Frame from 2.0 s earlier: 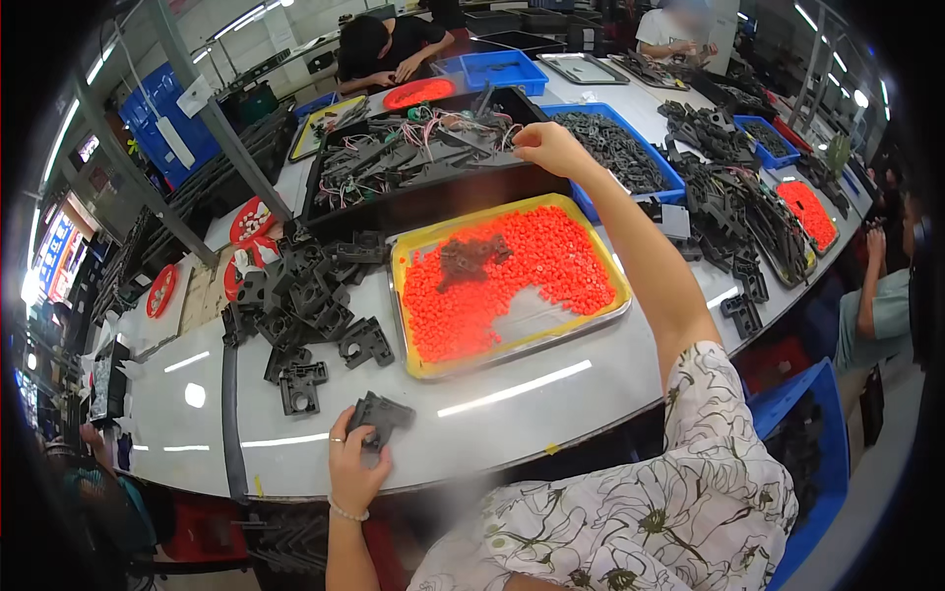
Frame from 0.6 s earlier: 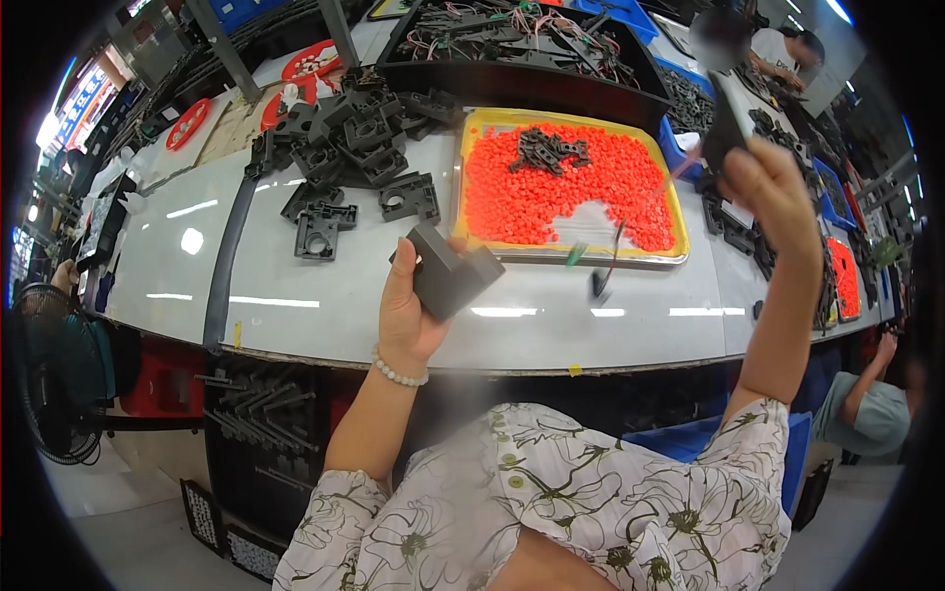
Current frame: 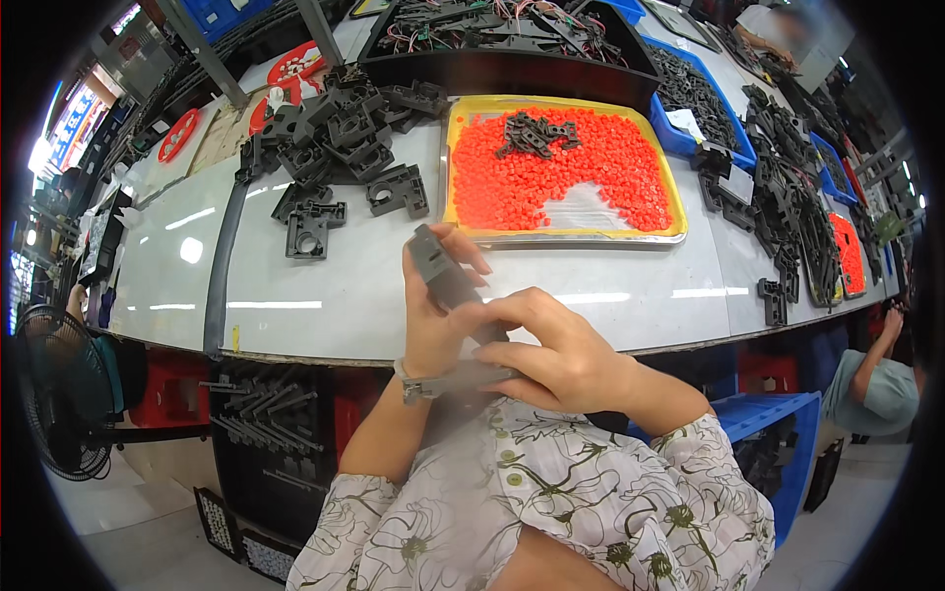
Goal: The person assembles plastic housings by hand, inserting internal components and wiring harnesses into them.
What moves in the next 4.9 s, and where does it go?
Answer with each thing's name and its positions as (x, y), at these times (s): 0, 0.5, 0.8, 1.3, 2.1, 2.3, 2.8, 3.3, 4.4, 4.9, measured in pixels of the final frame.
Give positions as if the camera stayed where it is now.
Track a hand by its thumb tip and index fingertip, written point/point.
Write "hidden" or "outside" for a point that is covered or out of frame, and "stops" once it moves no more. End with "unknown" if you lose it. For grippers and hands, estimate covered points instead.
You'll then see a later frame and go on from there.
dark gray plastic housing: (447, 278) (470, 315) (480, 322) (492, 332) (474, 310) (478, 315) (481, 315) (480, 317) (470, 329) (473, 327)
long gray plastic cover with wiring harness: (470, 377) (503, 286) (499, 301) (495, 306) (469, 281) (471, 282) (473, 280) (472, 279) (451, 278) (452, 270)
small black holder with red buttons: hidden hidden hidden hidden (582, 125) (574, 192) (572, 200) stops
left hand: (491, 302)/(451, 225) (485, 356)/(468, 252) (501, 365)/(488, 258) (512, 366)/(508, 290) (489, 324)/(497, 282) (488, 323)/(499, 282) (487, 321)/(499, 283) (487, 321)/(499, 283) (474, 322)/(484, 278) (471, 316)/(474, 263)
right hand: (492, 383)/(483, 352) (525, 320)/(522, 301) (529, 325)/(532, 302) (526, 326)/(527, 305) (574, 141)/(577, 128) (579, 192)/(568, 175) (575, 188)/(574, 183) (586, 199)/(587, 193) (561, 184)/(565, 179) (585, 188)/(578, 181)

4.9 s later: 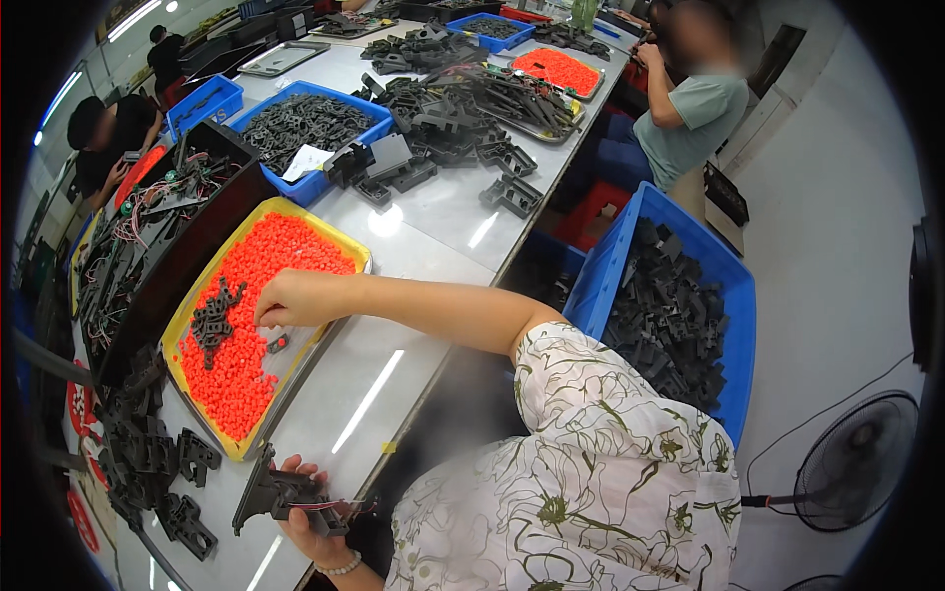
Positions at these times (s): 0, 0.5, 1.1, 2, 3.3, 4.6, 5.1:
dark gray plastic housing: (313, 505) (315, 497) (313, 503) (303, 502) (288, 506) (287, 505) (281, 501)
long gray plastic cover with wiring harness: (260, 489) (273, 478) (277, 482) (257, 486) (293, 527) (295, 522) (283, 522)
left hand: (294, 510)/(272, 460) (304, 501)/(287, 453) (308, 505)/(281, 455) (280, 514)/(272, 454) (309, 537)/(266, 470) (310, 529)/(265, 467) (305, 530)/(261, 471)
right hand: (269, 327)/(263, 325) (277, 325)/(268, 320) (281, 344)/(276, 336) (292, 339)/(282, 335) (348, 486)/(327, 484) (337, 486)/(317, 487) (327, 489)/(308, 487)

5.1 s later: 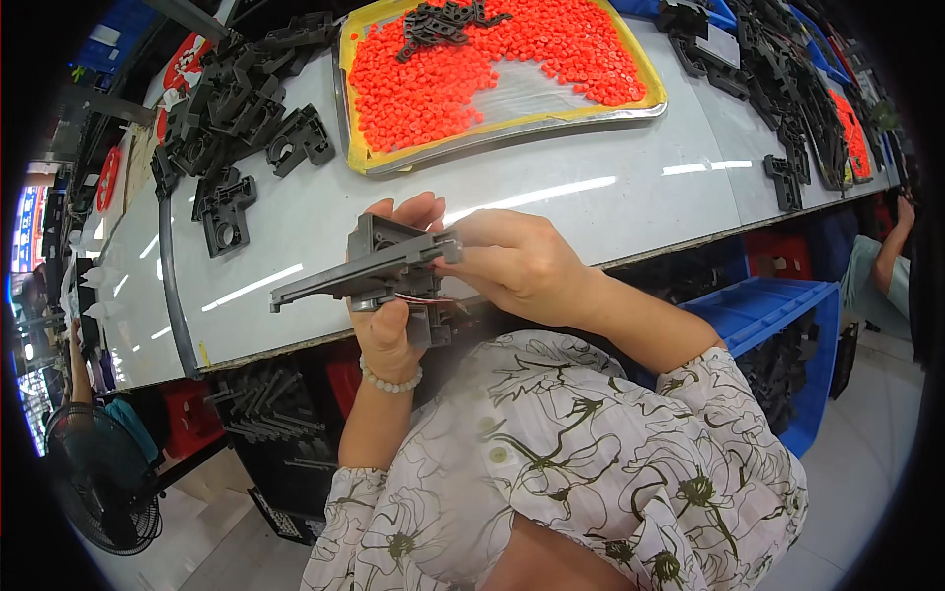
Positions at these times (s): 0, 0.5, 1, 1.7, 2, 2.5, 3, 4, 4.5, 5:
long gray plastic cover with wiring harness: (371, 273) (383, 289) (375, 289) (393, 295) (381, 281) (392, 292) (391, 292) (382, 297) (380, 293) (389, 293)
left hand: (404, 306)/(385, 196) (414, 315)/(389, 201) (404, 318)/(382, 198) (427, 318)/(385, 202) (411, 311)/(384, 200) (419, 318)/(385, 200) (415, 314)/(385, 202) (414, 317)/(374, 200) (416, 313)/(375, 199) (422, 313)/(381, 200)
right hand: (454, 272)/(438, 255) (459, 276)/(444, 256) (468, 273)/(453, 255) (474, 288)/(454, 261) (467, 277)/(444, 260) (469, 279)/(447, 264) (464, 281)/(447, 262) (475, 273)/(453, 258) (463, 272)/(449, 257) (463, 273)/(446, 258)

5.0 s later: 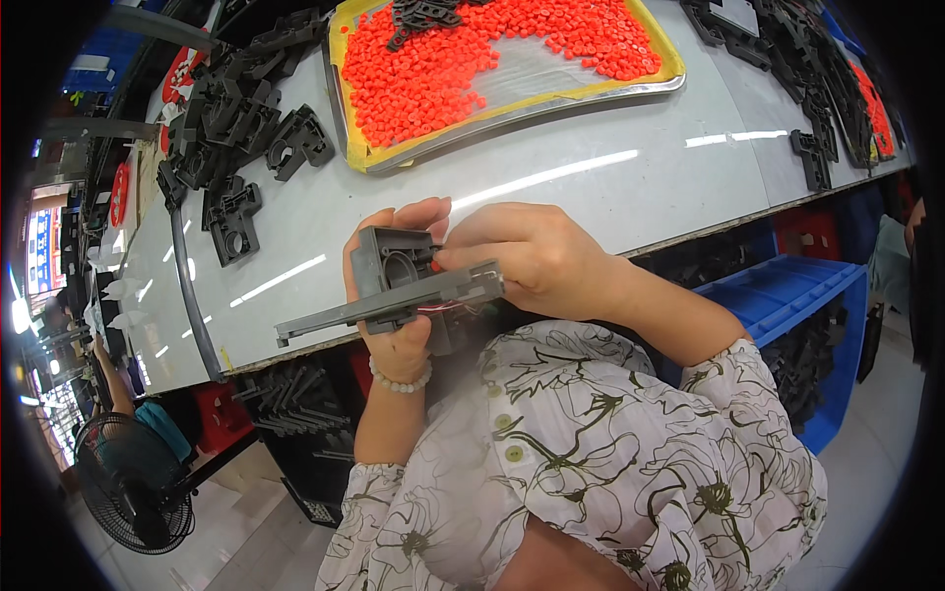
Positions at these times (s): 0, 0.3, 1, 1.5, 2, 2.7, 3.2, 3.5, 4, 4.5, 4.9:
dark gray plastic housing: (399, 264) (390, 261) (399, 272) (399, 272) (359, 277) (375, 274) (371, 269) (370, 269) (375, 262) (378, 261) (385, 260)
long gray plastic cover with wiring harness: (393, 301) (368, 299) (333, 281) (330, 275) (244, 277) (297, 276) (303, 295) (306, 296) (321, 285) (324, 281) (323, 275)
small black holder with red buttons: (439, 264) (440, 262) (444, 256) (440, 255) (413, 259) (417, 256) (420, 248) (418, 247) (420, 244) (424, 247) (432, 251)
left hand: (425, 324)/(380, 201) (403, 326)/(369, 200) (385, 319)/(366, 198) (373, 309)/(364, 194) (283, 332)/(320, 195) (331, 299)/(337, 190) (405, 268)/(338, 192) (399, 267)/(337, 194) (406, 261)/(342, 193) (407, 258)/(350, 192) (411, 260)/(359, 192)
right hand: (473, 272)/(452, 259) (471, 268)/(453, 254) (470, 265)/(459, 246) (465, 265)/(457, 242) (463, 323)/(436, 255) (474, 266)/(465, 271) (475, 280)/(451, 240) (491, 274)/(470, 247) (497, 268)/(479, 254) (491, 278)/(466, 255) (499, 264)/(472, 248)

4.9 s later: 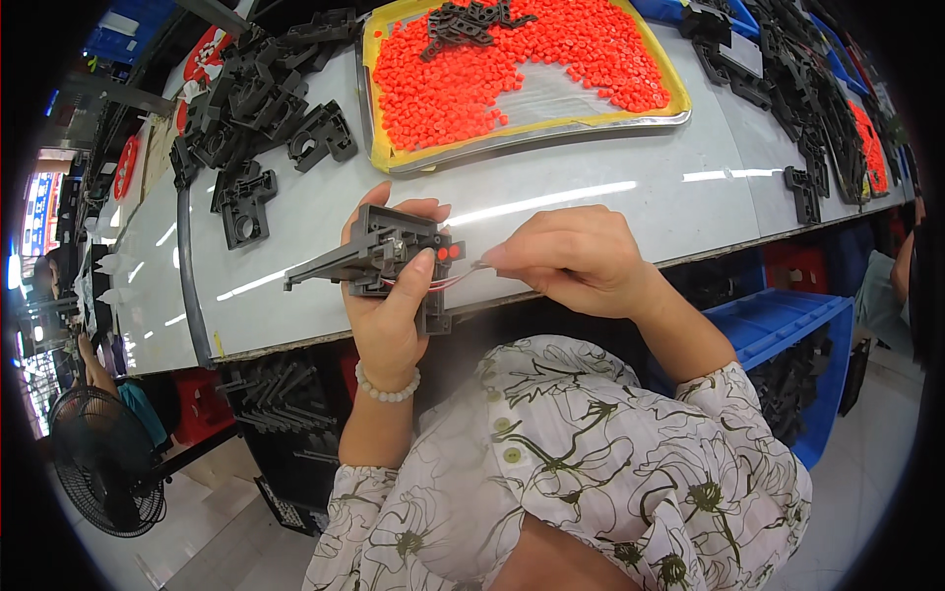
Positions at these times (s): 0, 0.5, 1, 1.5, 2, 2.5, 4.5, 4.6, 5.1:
dark gray plastic housing: (403, 256) (403, 256) (399, 257) (399, 253) (397, 252) (394, 262) (405, 288) (405, 289) (410, 280)
long gray plastic cover with wiring harness: (341, 263) (340, 263) (337, 261) (346, 264) (348, 268) (355, 300) (368, 354) (368, 358) (381, 336)
left hand: (429, 257)/(384, 188) (424, 255)/(386, 188) (418, 250)/(383, 186) (413, 248)/(384, 184) (410, 247)/(381, 185) (400, 272)/(379, 190) (432, 326)/(372, 219) (433, 326)/(373, 219) (435, 306)/(384, 211)
right hand: (511, 269)/(490, 250) (504, 257)/(483, 238) (497, 253)/(485, 231) (468, 262)/(467, 242) (467, 267)/(474, 246) (463, 270)/(467, 248) (467, 283)/(482, 265) (466, 284)/(481, 266) (464, 278)/(472, 247)

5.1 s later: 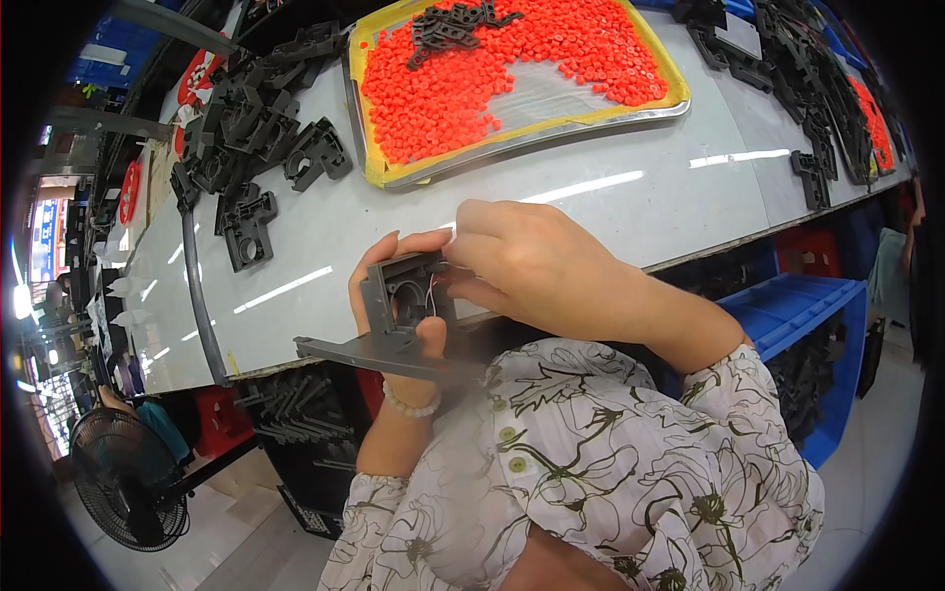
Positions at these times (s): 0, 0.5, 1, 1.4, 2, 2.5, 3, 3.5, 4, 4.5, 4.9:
dark gray plastic housing: (409, 298) (385, 292) (386, 287) (400, 277) (411, 288) (419, 290) (407, 276) (398, 273) (390, 278) (400, 277) (379, 276)
long gray plastic cover with wiring harness: (384, 356) (338, 339) (343, 324) (356, 292) (361, 282) (357, 276) (344, 287) (340, 298) (332, 304) (363, 317) (320, 312)
small black holder with red buttons: hidden (433, 271) (432, 271) hidden hidden hidden hidden hidden hidden hidden (421, 251)
left hand: (433, 326)/(381, 230) (382, 315)/(360, 219) (384, 302)/(370, 212) (405, 311)/(382, 207) (388, 339)/(404, 211) (385, 313)/(419, 219) (392, 261)/(394, 212) (392, 262)/(376, 214) (380, 263)/(364, 214) (399, 263)/(372, 217) (363, 263)/(343, 214)
right hand: (465, 292)/(470, 260) (498, 249)/(476, 230) (527, 228)/(510, 218) (492, 357)/(473, 337) (435, 293)/(418, 261) (432, 283)/(411, 256) (461, 278)/(446, 256) (457, 297)/(435, 285) (475, 290)/(453, 260) (467, 275)/(463, 249) (482, 278)/(489, 212)

